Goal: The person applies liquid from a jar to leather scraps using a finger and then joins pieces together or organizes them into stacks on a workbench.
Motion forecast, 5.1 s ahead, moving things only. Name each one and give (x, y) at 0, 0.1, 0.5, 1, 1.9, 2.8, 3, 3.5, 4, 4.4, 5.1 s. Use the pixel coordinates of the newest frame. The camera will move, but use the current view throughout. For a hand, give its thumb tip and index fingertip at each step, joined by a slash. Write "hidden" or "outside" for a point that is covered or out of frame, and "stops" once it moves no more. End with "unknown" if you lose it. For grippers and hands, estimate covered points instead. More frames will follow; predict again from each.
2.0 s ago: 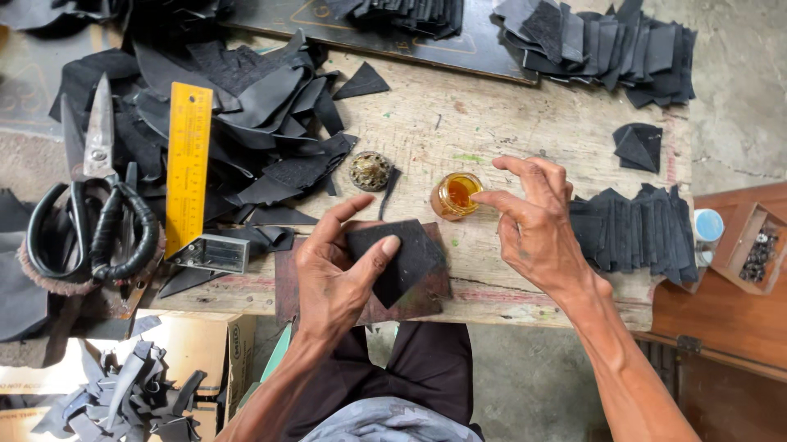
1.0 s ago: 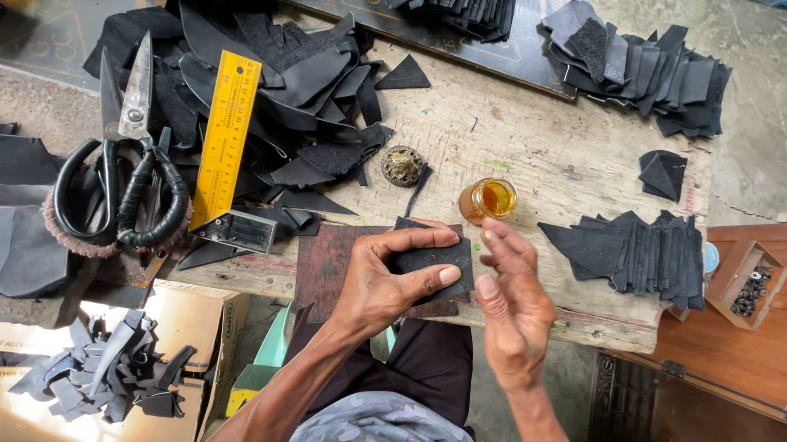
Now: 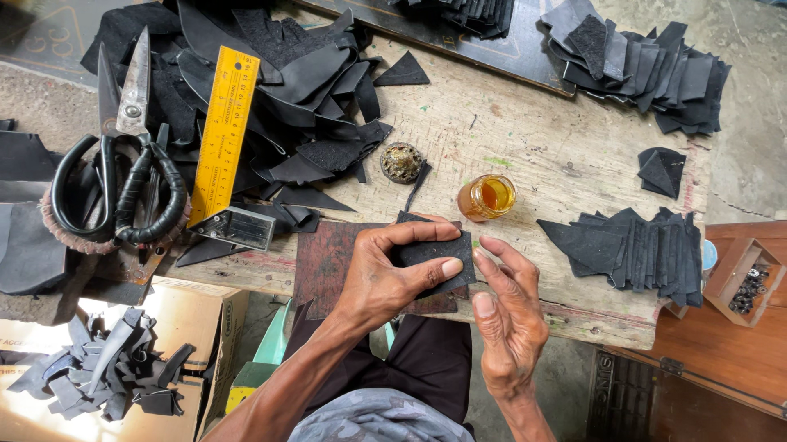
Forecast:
black angular leather piece: (435, 255) (434, 254) (439, 255) (439, 253) (582, 238) (569, 251) stops
black pointed seamed leather piece: (660, 171) (660, 171) (660, 171) (660, 171) (660, 171) (659, 162) (669, 161) (562, 273) (336, 338) (336, 319) (342, 305)
left hand: (455, 268)/(454, 236) (454, 266)/(453, 234) (461, 269)/(458, 237) (463, 263)/(459, 233) (602, 254)/(604, 230) (551, 317)/(559, 299) (522, 325)/(529, 310) (530, 308)/(510, 280) (337, 324)/(312, 315) (323, 319)/(292, 319) (335, 314)/(334, 297)
right hand: (481, 300)/(477, 264) (485, 299)/(478, 266) (508, 294)/(488, 243) (500, 299)/(486, 254) (786, 291)/(783, 267) (637, 168)/(701, 142) (649, 169)/(717, 135) (551, 292)/(581, 229) (369, 341)/(386, 265) (350, 315)/(384, 231) (507, 246)/(482, 217)

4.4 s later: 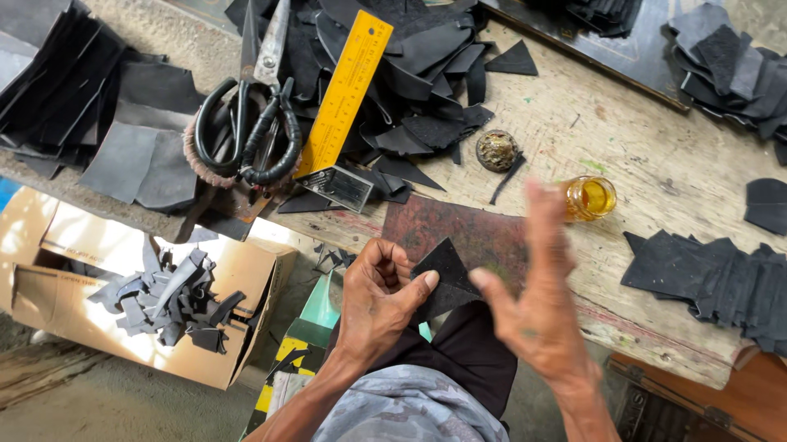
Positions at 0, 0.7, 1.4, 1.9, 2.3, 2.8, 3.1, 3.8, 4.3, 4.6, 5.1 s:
black pointed seamed leather piece: (443, 279) (441, 271) (449, 281) (453, 258) (457, 252) (509, 272) (510, 275) (506, 267) (499, 252) stops
left hand: (434, 276)/(405, 269) (440, 275)/(438, 260) (467, 284)/(469, 262) (465, 259)/(471, 239) (472, 259)/(479, 238) (530, 280)/(535, 247) (529, 286)/(534, 253) (529, 273)/(534, 241) (518, 259)/(521, 227) (522, 262)/(524, 230) (528, 258)/(527, 225)
right hand: (475, 273)/(539, 195) (624, 245)/(604, 210) (631, 226)/(604, 207) (647, 240)/(611, 218) (676, 228)/(638, 223) (555, 293)/(562, 245) (554, 295)/(565, 244) (557, 307)/(554, 257) (543, 321)/(536, 284) (542, 319)/(542, 283) (560, 347)/(555, 298)

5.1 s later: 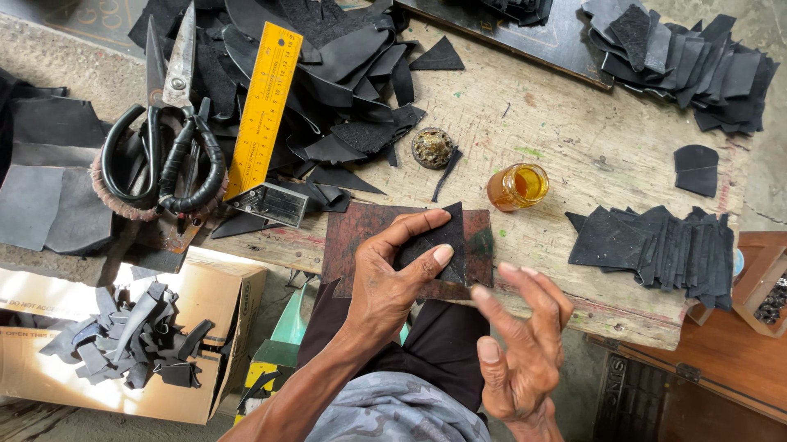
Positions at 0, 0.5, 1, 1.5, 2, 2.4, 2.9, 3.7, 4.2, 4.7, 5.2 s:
black pointed seamed leather piece: (437, 244) (480, 292) (600, 234) (607, 234) (609, 244) stops
black rounded-end leather piece: (696, 169) (696, 169) (696, 169) (689, 161) (731, 157) (481, 232) (426, 265) (454, 259) (448, 247) stops
left hand: (449, 253)/(448, 220) (497, 302)/(506, 268) (618, 242)/(628, 220) (629, 241)/(644, 221) (646, 255)/(685, 225) (508, 245)/(506, 224) (443, 267)/(441, 240) (468, 266)/(468, 228) (464, 253)/(461, 216) stops
right hand: (485, 337)/(479, 288) (615, 266)/(613, 216) outside (698, 170)/(745, 149) (758, 174)/outside (591, 216)/(579, 193) (567, 210)/(537, 198) (497, 269)/(500, 226) (499, 298)/(492, 259) (492, 310)/(485, 272) (494, 316)/(490, 283)

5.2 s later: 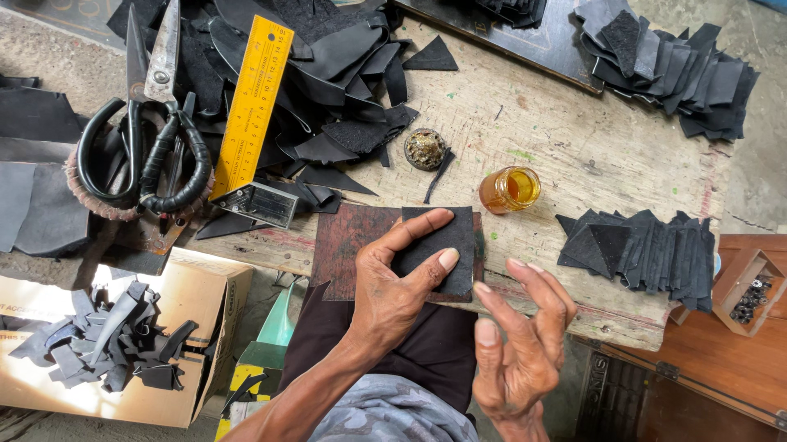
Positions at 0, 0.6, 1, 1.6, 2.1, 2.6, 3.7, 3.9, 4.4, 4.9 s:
black rounded-end leather piece: (437, 253) (448, 259) (517, 299) (607, 238) (599, 239) stops
black tapered suede-backed leather piece: (620, 41) (620, 41) (620, 41) (620, 41) (620, 41) (627, 49) (626, 79) (543, 132) (398, 204) (426, 218)
left hand: (455, 256)/(447, 217) (461, 266)/(461, 228) (519, 291)/(527, 267) (604, 244)/(610, 224) (607, 286)/(621, 276) (455, 244)/(478, 224) (518, 158)/(513, 128) (535, 107)/(528, 106) (401, 169)/(407, 168) (434, 209)/(431, 196)
right hand: (486, 322)/(482, 288) (488, 325)/(490, 258) (777, 306)/outside outside (754, 178)/outside (627, 74)/(683, 17) (634, 121)/(694, 65) (563, 173)/(603, 114) (545, 203)/(515, 187) (553, 211)/(524, 197)

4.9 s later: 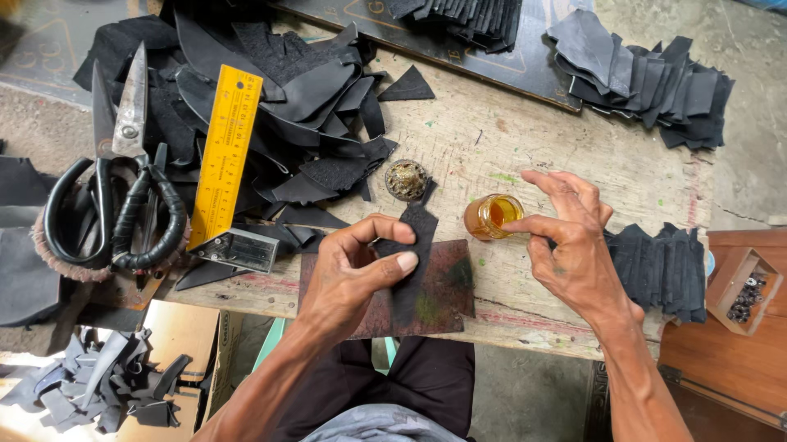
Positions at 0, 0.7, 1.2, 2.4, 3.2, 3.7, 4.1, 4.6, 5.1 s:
black tapered suede-backed leather piece: (407, 258) (448, 263) (457, 266) (453, 250) (436, 235) (460, 264) (481, 268) (771, 171) (693, 178)
left hand: (410, 260)/(407, 242) (447, 289)/(452, 235) (455, 296)/(461, 235) (459, 278)/(456, 220) (446, 257)/(435, 201) (457, 289)/(461, 228) (473, 292)/(483, 244) (448, 292)/(438, 238) (292, 268)/(302, 262)
right hand: (536, 244)/(506, 231) (528, 261)/(527, 236) (488, 280)/(493, 232) (482, 311)/(483, 255) (486, 326)/(475, 294) (494, 308)/(491, 237) (586, 254)/(616, 185) (781, 175)/outside (688, 177)/(778, 137)

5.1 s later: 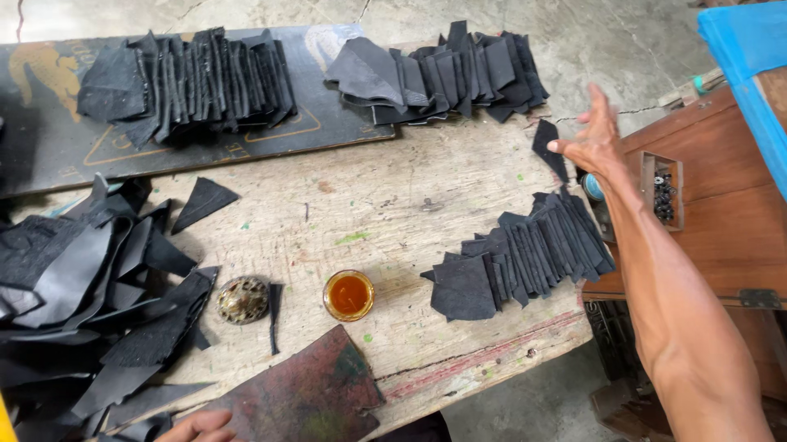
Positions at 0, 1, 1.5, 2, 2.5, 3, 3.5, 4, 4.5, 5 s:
large leaf-shaped leather piece: (365, 70) (382, 72) (288, 381) outside outside outside outside outside outside outside
left hand: (216, 423)/(229, 406) outside/(249, 423) outside/(283, 412) outside/(245, 417) outside/(244, 424) outside/(252, 431) outside outside/(250, 441) outside/(236, 431) outside/(236, 430)
right hand: (546, 147)/(596, 82) (404, 85)/(387, 33) (323, 325)/(311, 208) (401, 319)/(358, 308) (398, 319)/(367, 325) (382, 327)/(350, 343) (329, 437)/(317, 378) outside/(316, 407) outside outside

